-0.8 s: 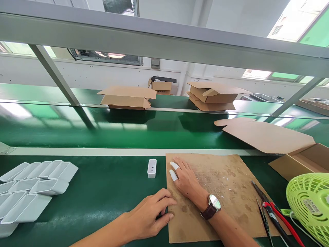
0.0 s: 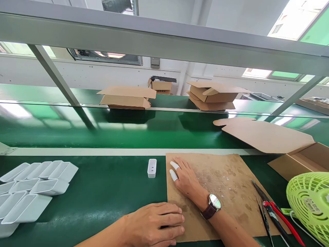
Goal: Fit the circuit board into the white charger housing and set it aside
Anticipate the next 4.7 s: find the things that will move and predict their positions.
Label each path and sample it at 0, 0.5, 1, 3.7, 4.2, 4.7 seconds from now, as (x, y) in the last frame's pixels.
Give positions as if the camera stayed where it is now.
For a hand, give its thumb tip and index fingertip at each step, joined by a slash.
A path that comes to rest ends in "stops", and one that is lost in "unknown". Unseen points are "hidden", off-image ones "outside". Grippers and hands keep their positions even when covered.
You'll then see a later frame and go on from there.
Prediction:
left hand: (175, 240)/(186, 232) outside/(190, 228) outside/(184, 225) unknown
right hand: (174, 169)/(169, 162) (174, 169)/(169, 162) (174, 168)/(170, 162) (166, 174)/(171, 166) (166, 169)/(170, 167) (167, 172)/(171, 165)

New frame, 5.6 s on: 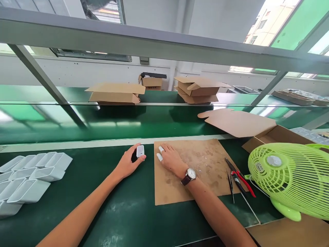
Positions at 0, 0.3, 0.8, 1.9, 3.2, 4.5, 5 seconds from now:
left hand: (144, 154)/(141, 144) (146, 160)/(140, 145) (162, 205)/(165, 182) (161, 209)/(168, 180) (164, 206)/(168, 182) (164, 202)/(167, 181) (163, 207)/(166, 183)
right hand: (159, 154)/(158, 151) (160, 153)/(160, 145) (161, 153)/(165, 144) (158, 153)/(162, 143) (164, 154)/(157, 150) (164, 156)/(154, 149) (165, 157)/(155, 152)

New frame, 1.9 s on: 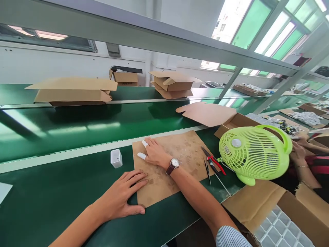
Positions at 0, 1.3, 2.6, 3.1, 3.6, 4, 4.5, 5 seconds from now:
left hand: (144, 212)/(149, 180) (147, 208)/(150, 182) (147, 204)/(148, 182) (147, 209)/(148, 184) (147, 198)/(145, 184) (145, 195)/(144, 185) (143, 194)/(145, 185) (142, 193)/(145, 185)
right hand: (138, 154)/(141, 142) (144, 154)/(136, 151) (144, 156)/(132, 151) (145, 157)/(133, 154) (147, 160)/(134, 154) (143, 158)/(134, 150) stops

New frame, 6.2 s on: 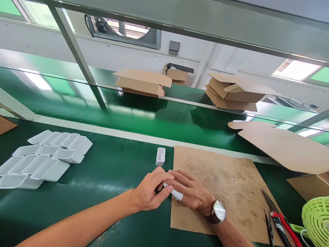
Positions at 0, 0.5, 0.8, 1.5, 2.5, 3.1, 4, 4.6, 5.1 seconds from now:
left hand: (170, 187)/(173, 179) (169, 185)/(174, 179) (169, 186)/(175, 182) (168, 185)/(172, 182) (168, 183)/(172, 182) (166, 179)/(170, 182) (168, 184)/(173, 182) (175, 209)/(173, 210) (168, 207)/(170, 215)
right hand: (176, 189)/(167, 189) (177, 188)/(169, 191) (176, 188)/(169, 190) (174, 189)/(169, 190) (176, 187)/(168, 189) (177, 187)/(167, 187) (182, 170)/(174, 161) (180, 166)/(174, 156) (180, 165)/(175, 158)

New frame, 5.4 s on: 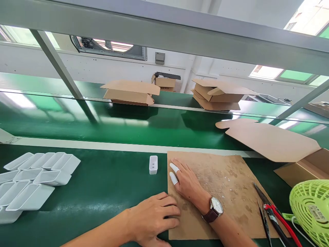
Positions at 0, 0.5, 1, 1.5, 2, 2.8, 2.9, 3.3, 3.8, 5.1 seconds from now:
left hand: outside/(178, 227) (174, 242)/(180, 223) (174, 241)/(180, 223) (176, 243)/(178, 222) (175, 242)/(179, 220) (178, 236)/(180, 211) (177, 234)/(179, 210) (149, 175)/(147, 159) (153, 171)/(150, 153) (153, 172)/(150, 156)
right hand: (174, 172)/(168, 164) (174, 171)/(168, 164) (174, 171)/(168, 163) (176, 166)/(173, 153) (173, 160)/(173, 150) (173, 162)/(172, 151) (175, 164)/(171, 153) (168, 170)/(163, 166) (167, 173)/(164, 171) (166, 176)/(163, 168)

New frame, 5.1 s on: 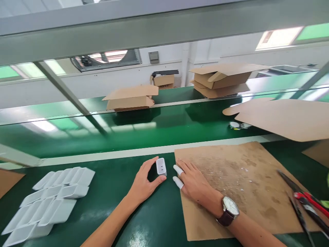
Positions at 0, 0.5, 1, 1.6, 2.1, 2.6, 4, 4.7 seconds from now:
white charger housing: (161, 168) (159, 168) (161, 167) (160, 166) (159, 167) (160, 173) (163, 182) (163, 182)
circuit board with white plug cap: (238, 126) (238, 126) (224, 124) (169, 184) (166, 186) (159, 189) (158, 198) (159, 197)
left hand: (162, 173)/(157, 158) (161, 172)/(155, 157) (162, 172)/(157, 155) (163, 175)/(159, 159) (163, 175)/(158, 159) (163, 179)/(159, 160) (165, 184)/(164, 168) (166, 185)/(164, 169)
right hand: (176, 175)/(172, 168) (175, 174)/(175, 167) (209, 128)/(211, 122) (174, 162)/(172, 166) (182, 181)/(172, 166) (180, 182)/(175, 169) (180, 189)/(170, 177) (181, 188)/(170, 176)

